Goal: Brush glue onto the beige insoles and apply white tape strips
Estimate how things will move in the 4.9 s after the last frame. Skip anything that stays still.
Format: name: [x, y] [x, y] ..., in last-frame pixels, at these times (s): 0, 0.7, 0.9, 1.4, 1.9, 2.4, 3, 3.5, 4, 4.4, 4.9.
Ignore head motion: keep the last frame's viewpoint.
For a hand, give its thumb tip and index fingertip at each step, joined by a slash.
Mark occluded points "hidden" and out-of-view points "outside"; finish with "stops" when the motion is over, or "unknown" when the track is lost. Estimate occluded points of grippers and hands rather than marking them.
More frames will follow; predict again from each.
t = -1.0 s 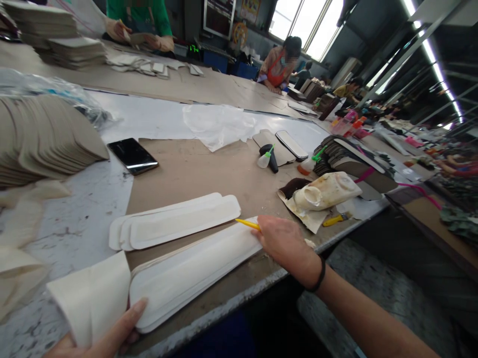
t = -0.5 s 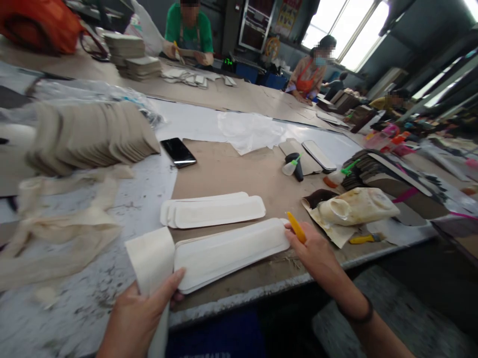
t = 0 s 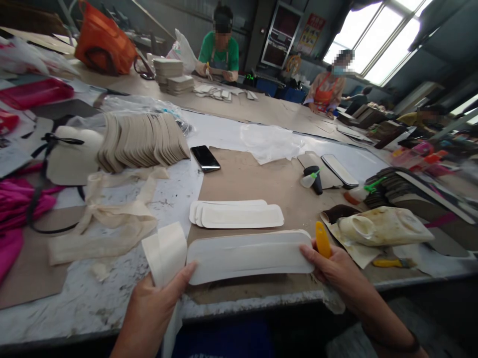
yellow-handled glue brush: [325, 255] [325, 257] [334, 258] [324, 258] [325, 260] [320, 256] [311, 205] [333, 250] [265, 262] [282, 257] [337, 259]
bunch of white tape strips: [167, 264] [173, 255] [170, 253] [158, 253] [155, 262] [157, 257] [171, 211] [191, 250] [189, 253] stops
pale rounded insole: [250, 256] [253, 253] [258, 249] [245, 255] [240, 260] [238, 261] [244, 221] stops
pale rounded insole: hidden hidden hidden hidden hidden hidden [246, 251] [257, 258] stops
left hand: [196, 259]/[185, 267] [199, 258]/[189, 275] [197, 251]/[189, 250] [192, 250]/[181, 248] [186, 252]/[175, 241] [184, 252]/[182, 248] [200, 217]/[190, 230] [218, 253]/[211, 257] [215, 261]/[206, 270] [210, 261]/[203, 275] [206, 261]/[201, 277]
right hand: [297, 244]/[308, 260] [307, 243]/[304, 244] [309, 243]/[308, 254] [300, 246]/[298, 259] [300, 245]/[300, 260] [300, 240]/[306, 259] [297, 201]/[304, 215] [327, 234]/[305, 245] [255, 252]/[251, 257] [271, 249]/[271, 254] [321, 246]/[319, 250]

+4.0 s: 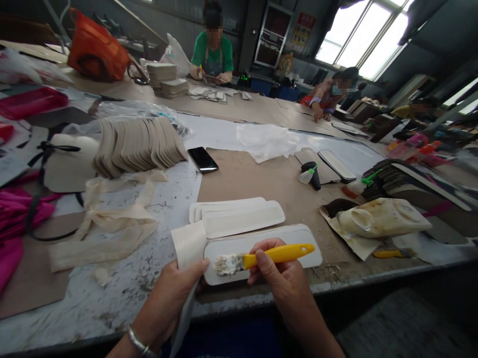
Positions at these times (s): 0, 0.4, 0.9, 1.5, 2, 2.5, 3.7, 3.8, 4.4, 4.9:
yellow-handled glue brush: [265, 257] [282, 252] [337, 250] [266, 268] [317, 254] [275, 275] [244, 260] [254, 258] [243, 271] [269, 258]
bunch of white tape strips: [190, 253] [189, 253] [188, 254] [190, 255] [188, 256] hidden [173, 295] [165, 296] [174, 296] [153, 295]
single white tape strip: hidden hidden hidden hidden hidden hidden [208, 289] [213, 293] [217, 289] [279, 285]
left hand: [216, 259]/[208, 269] [211, 260]/[205, 274] [207, 260]/[204, 276] stops
right hand: [254, 247]/[252, 253] [272, 244]/[271, 250] [320, 239]/[319, 243] [258, 264]/[255, 265] [305, 246]/[302, 248] [268, 270]/[259, 272] [221, 251]/[221, 259] [228, 248]/[230, 256] [211, 271]/[219, 276] [251, 263]/[266, 273]

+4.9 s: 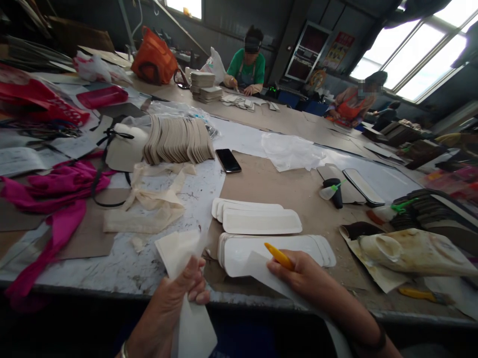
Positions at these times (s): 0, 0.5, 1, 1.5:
yellow-handled glue brush: [287, 262] [253, 244] [257, 258] [269, 257]
bunch of white tape strips: [184, 266] [204, 249] [205, 245] [212, 241]
single white tape strip: [295, 289] [271, 261] [268, 261] [275, 263]
left hand: [205, 259]/[204, 268] [232, 251]/[220, 260] [228, 254]/[220, 264] [238, 246]/[224, 270]
right hand: [268, 262]/[282, 275] [246, 252]/[255, 259] [257, 264]/[265, 263] [258, 266]/[269, 276]

